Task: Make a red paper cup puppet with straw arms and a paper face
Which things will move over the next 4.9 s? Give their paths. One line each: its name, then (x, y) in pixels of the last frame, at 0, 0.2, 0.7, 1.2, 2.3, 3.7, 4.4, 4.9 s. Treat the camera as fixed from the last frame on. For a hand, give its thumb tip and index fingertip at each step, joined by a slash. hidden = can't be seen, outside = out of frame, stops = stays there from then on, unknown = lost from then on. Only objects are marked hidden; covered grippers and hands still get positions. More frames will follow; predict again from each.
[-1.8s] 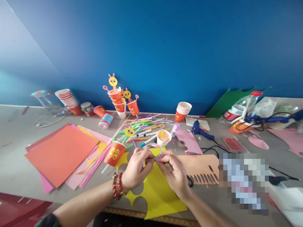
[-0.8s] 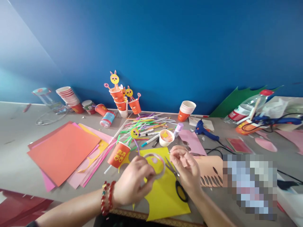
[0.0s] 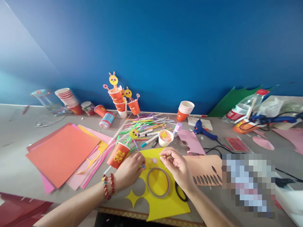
small pink paper paw with blue heart: (143, 166) (146, 165) (156, 165) (154, 160) (155, 162) (154, 161) (153, 161) (153, 163)
left hand: (143, 166)/(145, 167) (146, 163)/(148, 167) (150, 166)/(157, 167) (154, 161)/(151, 166) (154, 162)/(152, 167) (153, 162)/(151, 166) (151, 161)/(150, 166) (151, 163)/(150, 167)
right hand: (163, 156)/(161, 158) (160, 158)/(159, 155) (160, 161)/(157, 153) (160, 159)/(159, 153) (156, 161)/(156, 163) (155, 160)/(158, 166) (158, 159)/(158, 161) (156, 163)/(152, 164)

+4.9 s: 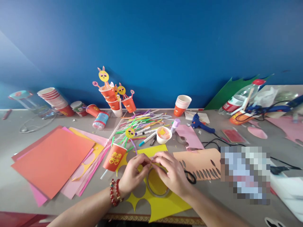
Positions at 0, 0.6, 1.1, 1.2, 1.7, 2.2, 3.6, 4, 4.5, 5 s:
red paper cup puppet with green straw arms and yellow face: (115, 158) (115, 158) (115, 158) (115, 158) (115, 158) (115, 158) (115, 157) (131, 162) (142, 170) (147, 177)
small pink paper paw with blue heart: (152, 163) (152, 163) (152, 163) (152, 163) (151, 160) (151, 160) (156, 157) (157, 157) (163, 156) (164, 153)
left hand: (150, 164)/(150, 168) (150, 165)/(150, 169) (151, 165)/(150, 169) (151, 164)/(150, 168) (150, 160)/(149, 164) (150, 160)/(148, 163) (119, 149)/(114, 137) (130, 155)/(127, 139) (141, 163)/(137, 145) (147, 170)/(142, 153)
right hand: (156, 163)/(152, 165) (156, 164)/(153, 168) (157, 164)/(155, 169) (158, 163)/(156, 168) (164, 153)/(166, 157) (161, 159)/(158, 160) (159, 156)/(161, 157) (160, 156)/(158, 153) (164, 156)/(166, 156) (165, 154)/(167, 156)

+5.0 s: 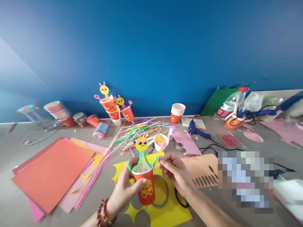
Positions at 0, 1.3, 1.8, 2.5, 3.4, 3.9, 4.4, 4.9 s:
red paper cup puppet with green straw arms and yellow face: (145, 185) (145, 186) (147, 188) (147, 190) (146, 189) (135, 174) (135, 181) (131, 177)
small pink paper paw with blue heart: (160, 159) (160, 158) (159, 159) (162, 160) (160, 160) (144, 148) (149, 157) (140, 153)
left hand: (144, 178)/(140, 161) (145, 177)/(141, 162) (145, 178)/(141, 163) (146, 179)/(142, 165) (146, 180)/(143, 165) (131, 164)/(131, 153) (136, 169)/(126, 148) (132, 166)/(130, 153)
right hand: (161, 160)/(164, 163) (158, 160)/(163, 163) (158, 159)/(161, 161) (158, 159)/(162, 164) (157, 160)/(161, 164) (153, 164)/(153, 166) (154, 167)/(154, 168) (154, 163)/(156, 162)

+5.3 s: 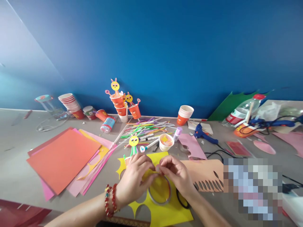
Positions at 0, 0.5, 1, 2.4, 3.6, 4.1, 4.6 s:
left hand: (155, 172)/(155, 171) (154, 165)/(155, 169) (153, 167)/(156, 171) (154, 169)/(158, 173) stops
right hand: (161, 166)/(163, 167) (162, 166)/(161, 167) (160, 169)/(160, 172) (162, 168)/(163, 175) (161, 173)/(162, 174) stops

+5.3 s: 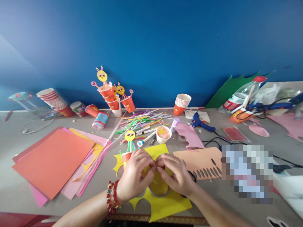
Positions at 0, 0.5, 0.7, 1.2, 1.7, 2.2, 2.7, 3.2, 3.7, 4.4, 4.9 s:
small pink paper paw with blue heart: hidden hidden hidden hidden hidden hidden hidden hidden (153, 161) (157, 166) (157, 164)
left hand: (152, 167)/(154, 171) (152, 167)/(155, 172) (152, 167)/(155, 172) (152, 167)/(155, 171) (152, 168)/(155, 171) (151, 168)/(154, 171) (152, 168)/(155, 171) (151, 169)/(155, 173) (149, 164)/(153, 169) (154, 164)/(156, 169) (152, 162)/(153, 159)
right hand: (160, 166)/(160, 172) (160, 166)/(161, 173) (161, 166)/(161, 173) (160, 167)/(160, 173) (160, 168)/(161, 172) (159, 168)/(161, 172) (160, 168)/(161, 172) (160, 168)/(161, 173) (165, 158)/(167, 166) (165, 168)/(160, 170) (159, 161)/(161, 165)

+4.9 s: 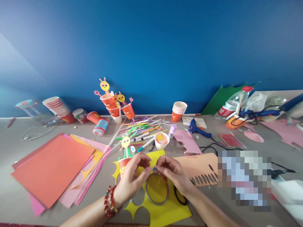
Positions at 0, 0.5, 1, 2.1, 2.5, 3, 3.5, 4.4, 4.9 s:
red paper cup puppet with green straw arms and yellow face: (125, 166) (125, 166) (125, 166) (139, 176) (141, 170) (148, 166) (146, 165) (145, 183) (141, 170)
small pink paper paw with blue heart: (133, 149) (133, 149) (133, 149) (154, 156) (156, 150) hidden hidden (177, 169) hidden
small pink paper paw with blue heart: (155, 169) (155, 171) (159, 164) (149, 175) (171, 153) (141, 142) (132, 146) (143, 166) (142, 158)
left hand: (150, 167)/(151, 164) (151, 169)/(152, 170) (145, 164)/(147, 157) (139, 167)/(134, 167) (138, 163)/(138, 150) (147, 161)/(145, 143) (142, 156)/(143, 146) (145, 174)/(151, 158) (145, 163)/(143, 145)
right hand: (157, 166)/(159, 170) (157, 167)/(159, 170) (159, 160)/(162, 164) (153, 172)/(154, 174) (175, 150)/(176, 155) (143, 137)/(145, 142) (133, 140)/(135, 144) (150, 127)/(151, 131) (149, 148)/(147, 147)

